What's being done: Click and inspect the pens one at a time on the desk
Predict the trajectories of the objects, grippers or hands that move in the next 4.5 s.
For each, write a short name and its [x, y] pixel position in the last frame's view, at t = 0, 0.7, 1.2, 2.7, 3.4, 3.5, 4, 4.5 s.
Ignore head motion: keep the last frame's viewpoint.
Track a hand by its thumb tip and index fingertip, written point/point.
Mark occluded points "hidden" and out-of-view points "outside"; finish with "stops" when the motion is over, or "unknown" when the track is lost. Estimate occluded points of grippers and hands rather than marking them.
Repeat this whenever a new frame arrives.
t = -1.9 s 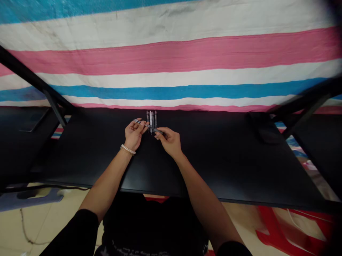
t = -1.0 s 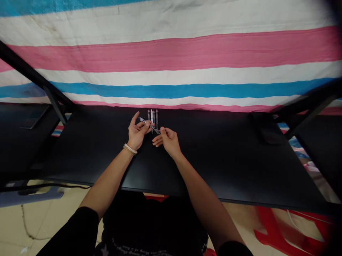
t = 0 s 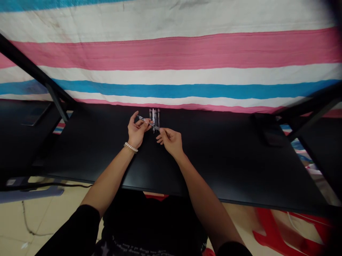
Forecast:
dark grey click pen: [149, 123] [151, 125] [145, 125] [133, 116] stops
dark grey click pen: [159, 117] [159, 117] [159, 117] [177, 121] [149, 124] stops
left hand: [149, 119]/[139, 110] [150, 120]/[143, 111] [144, 117]/[133, 107] [141, 121]/[142, 119] [147, 119]/[144, 112] [147, 119]/[143, 114] [148, 119]/[144, 119] [147, 118]/[143, 118]
right hand: [158, 130]/[157, 127] [157, 131]/[155, 133] [157, 130]/[156, 127] [167, 129]/[166, 129] [156, 132]/[155, 130] [158, 129]/[155, 130] [159, 129]/[159, 128] [159, 129]/[159, 127]

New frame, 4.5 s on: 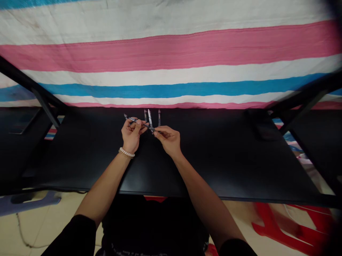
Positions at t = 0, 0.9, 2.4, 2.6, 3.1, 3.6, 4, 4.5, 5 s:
right hand: [154, 130]/[154, 128] [155, 130]/[153, 131] [150, 135]/[152, 132] [152, 134]/[150, 130] [151, 134]/[152, 131] [153, 132]/[151, 134] [153, 131]/[153, 134] [155, 131]/[152, 136] [152, 133]/[151, 133]

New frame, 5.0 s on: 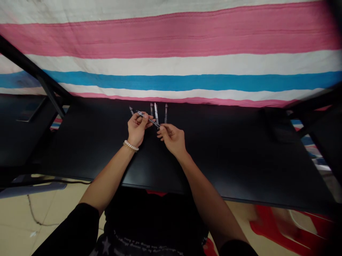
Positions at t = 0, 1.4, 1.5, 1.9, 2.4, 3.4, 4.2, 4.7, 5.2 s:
dark grey click pen: [149, 119] [122, 120] [126, 125] [128, 122] [133, 114] stops
dark grey click pen: [166, 113] [166, 113] [166, 113] [170, 115] [151, 120] stops
left hand: [148, 113]/[146, 114] [103, 106]/[114, 108] [115, 105]/[114, 107] [135, 110]/[129, 109] [148, 113]/[147, 114] [142, 111]/[142, 112] [147, 113]/[147, 114] stops
right hand: [158, 127]/[157, 128] [163, 127]/[163, 122] [163, 128]/[162, 124] [170, 122]/[171, 121] [161, 125]/[156, 129] [163, 124]/[163, 121] [159, 127]/[161, 122] stops

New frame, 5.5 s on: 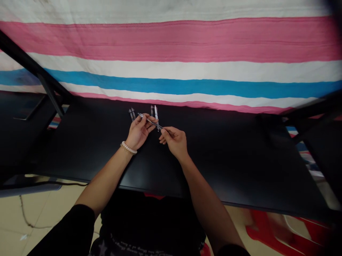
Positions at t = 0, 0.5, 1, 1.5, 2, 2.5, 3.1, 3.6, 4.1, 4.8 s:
dark grey click pen: [151, 122] [131, 126] [127, 124] [128, 112] stops
white click pen: [157, 115] [157, 115] [157, 115] [155, 116] [169, 116] [149, 121] [150, 119] [149, 120] [138, 115] [147, 120]
left hand: [145, 113]/[147, 117] [114, 110]/[118, 122] [115, 107]/[116, 111] [126, 110]/[123, 112] [127, 110]/[127, 113] [144, 112]/[146, 114] [144, 112]/[144, 114] [141, 112]/[142, 114] [132, 109]/[134, 112] [140, 111]/[141, 114]
right hand: [159, 129]/[158, 131] [160, 130]/[159, 131] [158, 132]/[157, 126] [154, 133]/[154, 124] [165, 129]/[162, 128] [160, 127]/[156, 127] [161, 127]/[160, 124] [161, 128]/[161, 125] [163, 126]/[162, 124] [159, 128]/[159, 126]

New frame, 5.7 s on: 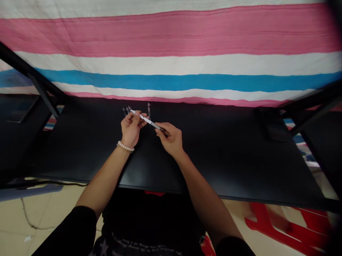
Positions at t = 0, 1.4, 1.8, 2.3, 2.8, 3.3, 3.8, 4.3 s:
white click pen: [146, 119] [125, 120] [124, 118] [123, 114] stops
dark grey click pen: [149, 112] [151, 115] [156, 116] [148, 120] [146, 119] [147, 119] [145, 119] [148, 119]
left hand: [139, 110]/[140, 113] [119, 106]/[117, 109] [122, 107]/[121, 111] [147, 114]/[146, 115] [145, 113]/[144, 116] [146, 113]/[144, 117] [140, 110]/[140, 114] [147, 114]/[146, 117]

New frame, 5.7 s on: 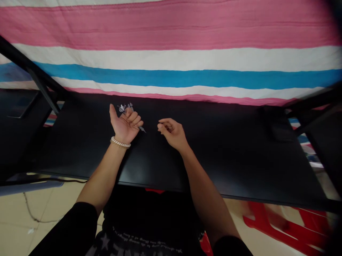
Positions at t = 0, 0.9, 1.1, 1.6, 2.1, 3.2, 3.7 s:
dark grey click pen: [131, 106] [131, 106] [131, 106] [152, 123] [166, 121] [160, 115] [161, 115]
dark grey click pen: [134, 122] hidden hidden hidden hidden [151, 133] [151, 133]
left hand: [116, 102]/[127, 116] [117, 104]/[109, 105] [125, 106]/[119, 101] [150, 117]/[146, 106] [164, 120]/[164, 108] [151, 105]/[151, 103] [154, 106]/[154, 110]
right hand: [157, 125]/[158, 125] [160, 126]/[159, 126] [160, 127]/[158, 127] [159, 127]/[157, 128] [165, 127]/[163, 122] [162, 124]/[163, 121] [167, 120]/[164, 120]

